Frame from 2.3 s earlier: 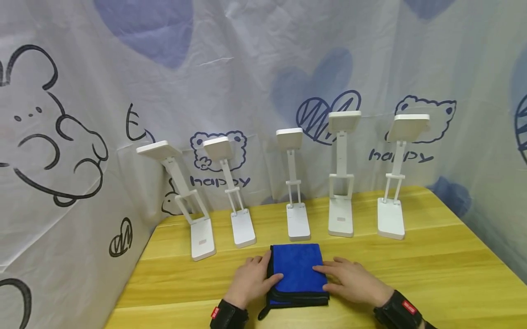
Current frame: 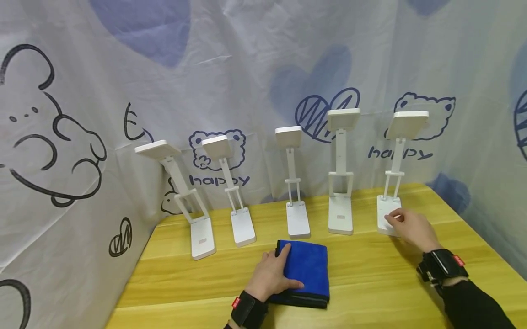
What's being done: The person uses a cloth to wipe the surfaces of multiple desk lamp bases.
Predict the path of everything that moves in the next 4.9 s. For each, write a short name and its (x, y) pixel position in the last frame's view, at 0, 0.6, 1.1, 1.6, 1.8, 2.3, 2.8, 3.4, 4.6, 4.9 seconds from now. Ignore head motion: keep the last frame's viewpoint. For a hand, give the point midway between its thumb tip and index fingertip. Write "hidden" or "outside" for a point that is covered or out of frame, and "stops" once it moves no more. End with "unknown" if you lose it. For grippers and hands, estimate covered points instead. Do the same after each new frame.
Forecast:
blue cloth with black trim: (305, 272) (314, 279) (315, 277) (315, 276) (316, 276) (314, 276) (314, 278) (314, 276) (322, 264) (333, 259)
white folding desk lamp: (394, 173) (394, 173) (394, 173) (395, 173) (393, 176) (394, 180) (392, 188) (388, 197) (379, 206) (378, 208)
left hand: (294, 258) (304, 264) (305, 258) (312, 255) (312, 253) (310, 251) (308, 253) (310, 255) (322, 258) (331, 251)
right hand: (379, 214) (388, 208) (390, 187) (389, 182) (386, 184) (385, 190) (384, 199) (380, 207) (369, 222) (369, 224)

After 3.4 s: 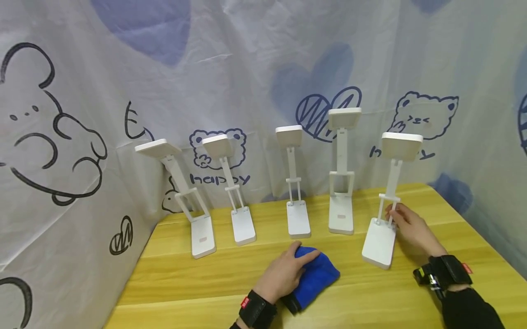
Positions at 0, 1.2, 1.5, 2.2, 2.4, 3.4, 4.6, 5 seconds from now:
blue cloth with black trim: (314, 276) (322, 264) (333, 259) (344, 250) (349, 251) (366, 245) (373, 244) (373, 245)
white folding desk lamp: (390, 197) (380, 206) (379, 208) (375, 211) stops
left hand: (310, 255) (322, 258) (331, 251) (342, 243) (347, 243) (361, 240) (364, 244) (363, 248)
right hand: (381, 208) (370, 222) (369, 224) stops

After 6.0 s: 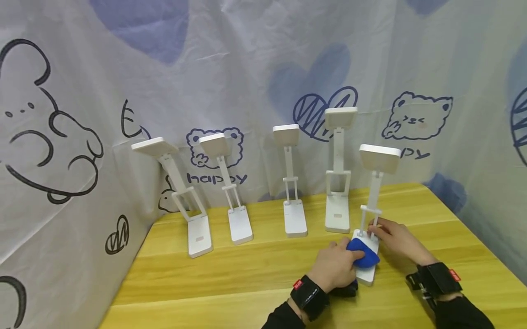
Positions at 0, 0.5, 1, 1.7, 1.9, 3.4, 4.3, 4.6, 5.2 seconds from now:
blue cloth with black trim: (362, 257) (370, 247) (370, 248) (348, 264) (350, 248) (354, 270) (364, 246) (365, 256) (348, 270)
left hand: (353, 254) (361, 246) (362, 247) (340, 258) (342, 246) (347, 264) (360, 242) (356, 256) (339, 266)

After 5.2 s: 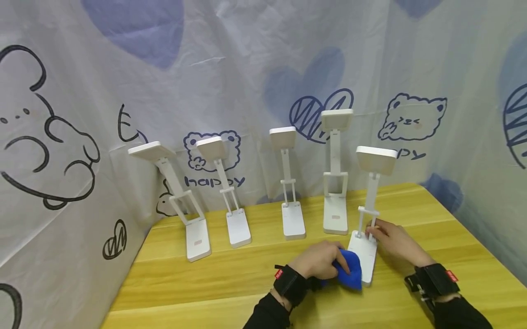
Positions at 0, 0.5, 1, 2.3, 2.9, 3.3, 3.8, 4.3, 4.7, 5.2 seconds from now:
blue cloth with black trim: (347, 271) (351, 247) (361, 249) (356, 244) (364, 255) (356, 269) (347, 254) (361, 244) (365, 257) (354, 271)
left hand: (337, 267) (344, 245) (354, 249) (350, 242) (355, 254) (345, 264) (338, 249) (354, 242) (354, 254) (344, 268)

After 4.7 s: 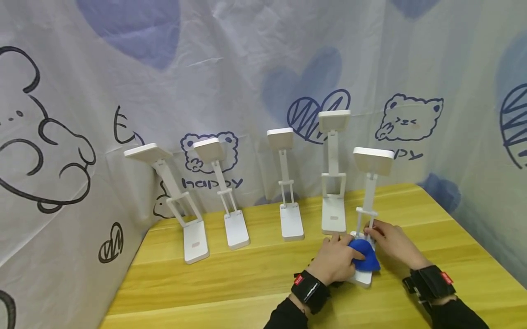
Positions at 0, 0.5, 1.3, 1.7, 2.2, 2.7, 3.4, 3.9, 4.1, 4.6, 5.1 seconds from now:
blue cloth with black trim: (363, 258) (352, 272) (315, 267) (309, 265) stops
white folding desk lamp: (367, 211) (367, 211) (367, 211) (367, 210) (367, 210) (367, 210) (372, 206) (379, 196) (381, 191) (388, 178) (391, 172)
left hand: (352, 255) (342, 269) (309, 264) (304, 266) stops
right hand: (359, 226) (358, 225) (358, 226) (361, 230) (347, 239) (336, 262) (342, 259) (351, 244) (356, 239) (363, 224) (364, 216)

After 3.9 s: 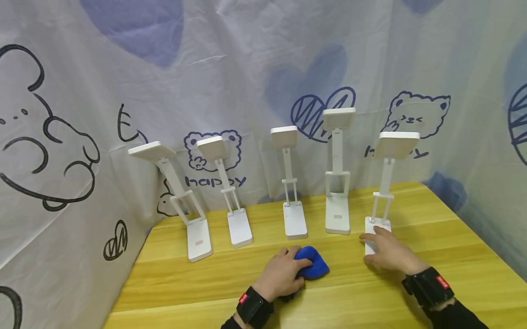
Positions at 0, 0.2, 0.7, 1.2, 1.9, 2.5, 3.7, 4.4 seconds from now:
white folding desk lamp: (384, 195) (386, 190) (393, 177) (397, 171) stops
white folding desk lamp with wide hinge: (338, 173) (338, 173) (338, 173) (338, 173) (338, 173) (337, 173) (341, 185) (346, 194)
right hand: (355, 244) (360, 238) (367, 223) (368, 215) (348, 209) (344, 176) (346, 184) (350, 194)

